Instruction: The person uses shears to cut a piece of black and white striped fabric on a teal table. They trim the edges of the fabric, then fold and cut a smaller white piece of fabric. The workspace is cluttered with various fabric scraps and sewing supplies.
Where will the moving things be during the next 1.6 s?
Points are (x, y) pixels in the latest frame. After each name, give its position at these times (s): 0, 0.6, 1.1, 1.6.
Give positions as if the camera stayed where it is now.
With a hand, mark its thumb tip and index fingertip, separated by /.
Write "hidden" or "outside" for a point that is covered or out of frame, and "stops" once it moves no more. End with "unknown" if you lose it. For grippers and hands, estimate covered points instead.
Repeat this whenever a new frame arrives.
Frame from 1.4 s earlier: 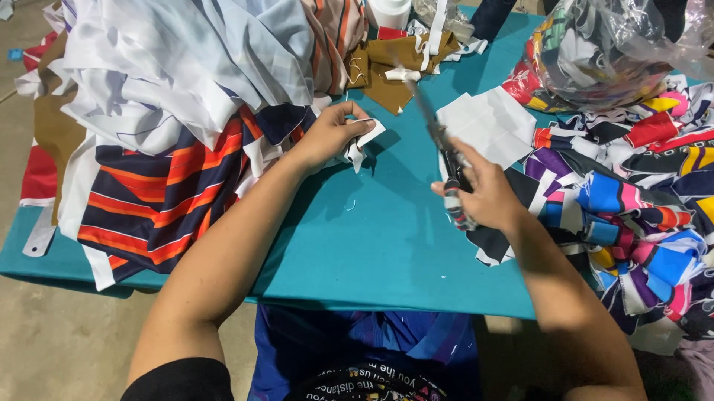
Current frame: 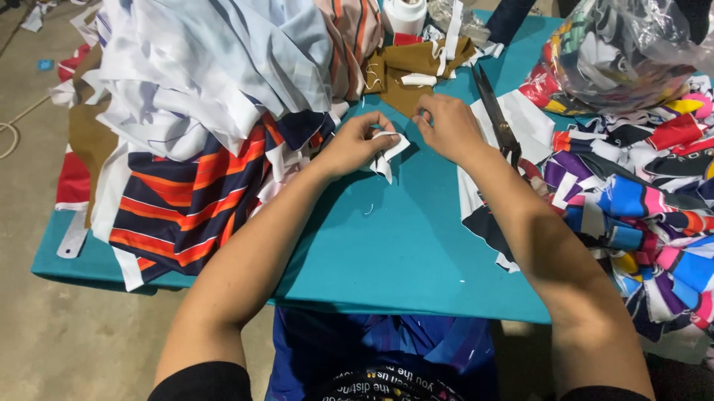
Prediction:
white and black fabric strip: (386, 150) (386, 154) (401, 155) (433, 143)
left hand: (393, 140)/(395, 137) (393, 144)/(394, 140) (414, 156)/(425, 146) (401, 153)/(408, 121)
right hand: (421, 118)/(417, 114) (436, 121)/(445, 91) (432, 157)/(428, 140) (514, 127)/(510, 127)

